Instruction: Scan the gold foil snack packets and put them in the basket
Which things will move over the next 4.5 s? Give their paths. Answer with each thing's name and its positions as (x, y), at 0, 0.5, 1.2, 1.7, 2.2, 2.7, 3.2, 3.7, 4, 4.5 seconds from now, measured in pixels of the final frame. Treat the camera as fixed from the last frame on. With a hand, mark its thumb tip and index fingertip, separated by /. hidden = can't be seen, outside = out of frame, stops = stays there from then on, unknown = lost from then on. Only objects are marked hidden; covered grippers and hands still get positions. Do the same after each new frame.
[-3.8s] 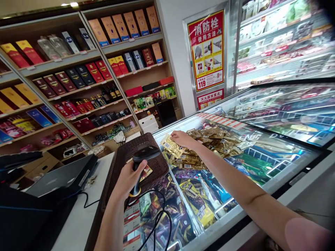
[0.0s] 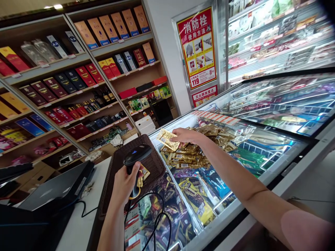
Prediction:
black and yellow barcode scanner: (133, 162) (128, 162) (88, 180) (94, 172) (119, 162) (130, 163) (133, 162) (132, 163) (122, 165) (84, 183)
gold foil snack packet: (169, 139) (186, 128) hidden hidden hidden hidden hidden hidden hidden hidden
gold foil snack packet: hidden hidden (135, 183) (149, 168) (163, 143) (166, 141) (168, 141) (182, 129) hidden hidden
left hand: (140, 163)/(140, 168) (134, 163)/(135, 168) (96, 175)/(101, 181) (102, 168)/(106, 173) (125, 163)/(128, 166) (137, 163)/(138, 166) (139, 164)/(140, 170) (139, 163)/(139, 167) (130, 164)/(130, 169) (93, 176)/(97, 181)
right hand: (169, 143)/(171, 140) (187, 131)/(190, 128) (135, 187)/(139, 175) (151, 174)/(149, 163) (165, 141)/(167, 140) (166, 138)/(168, 136) (167, 137)/(169, 135) (182, 126)/(183, 123) (191, 132)/(191, 129) (149, 162)/(142, 163)

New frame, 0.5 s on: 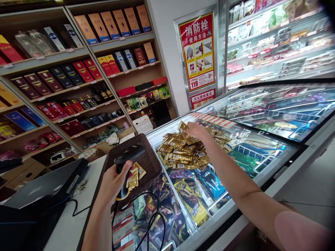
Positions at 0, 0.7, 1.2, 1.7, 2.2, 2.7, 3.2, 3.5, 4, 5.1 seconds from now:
black and yellow barcode scanner: (125, 160) (82, 178) (89, 170) (115, 161) (127, 162) (129, 161) (128, 162) (119, 164) (78, 181) (119, 161)
gold foil snack packet: hidden (130, 183) (145, 168) (161, 143) (164, 140) (165, 141) (180, 130) hidden hidden hidden
gold foil snack packet: hidden hidden hidden hidden hidden hidden hidden (147, 170) (147, 170) (169, 140)
left hand: (131, 162)/(131, 167) (90, 173)/(95, 179) (97, 166)/(101, 171) (122, 161)/(124, 164) (134, 161)/(134, 165) (135, 162)/(136, 169) (136, 162)/(135, 166) (126, 162)/(127, 168) (87, 174)/(91, 179) (127, 162)/(129, 164)
right hand: (185, 131)/(188, 129) (131, 186)/(135, 175) (147, 174)/(145, 163) (162, 141)/(165, 140) (164, 138)/(166, 136) (165, 137)/(167, 135) (180, 127)/(181, 124) (189, 134)/(188, 130) (145, 161)/(139, 163) (167, 132)/(168, 135)

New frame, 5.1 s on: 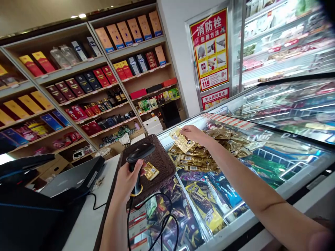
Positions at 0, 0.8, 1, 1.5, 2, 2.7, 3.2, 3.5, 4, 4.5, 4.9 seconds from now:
black and yellow barcode scanner: (136, 158) (147, 160) (147, 160) (149, 162) (129, 169) (115, 171) (117, 166) (127, 162) (148, 159) stops
gold foil snack packet: (182, 140) (185, 141) (185, 141) (189, 141) hidden hidden hidden hidden hidden hidden hidden
gold foil snack packet: (150, 171) (150, 171) (150, 171) (150, 171) (150, 171) (149, 172) (154, 163) (173, 133) (188, 140) stops
left hand: (143, 160)/(144, 162) (153, 162)/(153, 167) (153, 163)/(153, 168) (154, 164)/(153, 170) (137, 166)/(137, 172) (121, 167)/(124, 171) (124, 164)/(127, 168) (132, 159)/(136, 163) (153, 160)/(153, 163) (156, 162)/(155, 167) (156, 162)/(155, 168)
right hand: (180, 132)/(181, 135) (184, 133)/(183, 136) (184, 133)/(184, 136) (188, 134)/(189, 135) unknown

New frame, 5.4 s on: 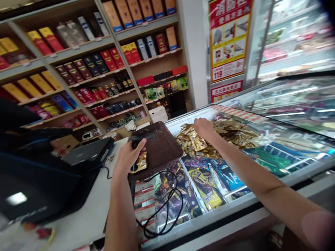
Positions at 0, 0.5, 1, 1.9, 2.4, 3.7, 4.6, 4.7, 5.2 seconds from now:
black and yellow barcode scanner: (137, 142) (112, 150) (124, 143) (157, 139) (156, 139) (109, 150) (138, 141) (142, 140) (155, 141)
gold foil snack packet: hidden (138, 164) (159, 155) (186, 126) (187, 128) hidden hidden hidden hidden
gold foil snack packet: hidden hidden (135, 166) hidden hidden hidden (174, 135) (179, 130) (194, 123)
left hand: (145, 142)/(143, 148) (120, 145)/(122, 154) (131, 140)/(132, 145) (165, 140)/(162, 146) (163, 141)/(160, 147) (116, 146)/(119, 153) (144, 139)/(144, 144) (148, 139)/(149, 144) (162, 143)/(159, 150)
right hand: (192, 127)/(194, 126) (136, 172)/(135, 158) (161, 152)/(162, 145) (188, 129)/(189, 125) (190, 130)/(189, 124) unknown

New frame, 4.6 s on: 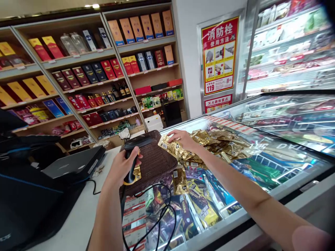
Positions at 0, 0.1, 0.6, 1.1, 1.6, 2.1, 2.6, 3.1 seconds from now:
black and yellow barcode scanner: (132, 150) (137, 149) (150, 150) (147, 150) (118, 154) (109, 158) (117, 156) (144, 149)
gold foil snack packet: (170, 145) (175, 140) (189, 133) (197, 132) hidden hidden hidden hidden
gold foil snack packet: (136, 174) (136, 174) (136, 174) (136, 174) (136, 174) (128, 178) (142, 166) (183, 140)
left hand: (138, 148)/(139, 153) (143, 148)/(144, 153) (157, 153)/(154, 159) (155, 153)/(152, 158) (129, 151)/(126, 158) (116, 155)/(119, 161) (124, 152)/(125, 159) (150, 148)/(151, 154)
right hand: (171, 141)/(167, 143) (175, 139)/(172, 140) (183, 133)/(179, 134) (193, 130)/(187, 132) (192, 138)/(188, 140) (130, 183)/(135, 169) (148, 168)/(146, 161) (183, 138)/(180, 137)

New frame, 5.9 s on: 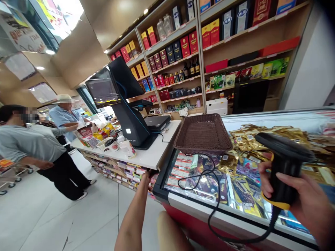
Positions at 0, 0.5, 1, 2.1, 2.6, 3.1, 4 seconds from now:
black and yellow barcode scanner: (284, 164) (306, 164) outside outside outside outside (327, 197)
black smartphone: hidden hidden hidden (199, 204) (191, 199) (171, 200) hidden
right hand: (272, 171)/(265, 162) (297, 180)/(285, 162) outside/(334, 183) outside/(333, 192) outside/(329, 196) (327, 224)/(304, 189) (310, 209)/(301, 197)

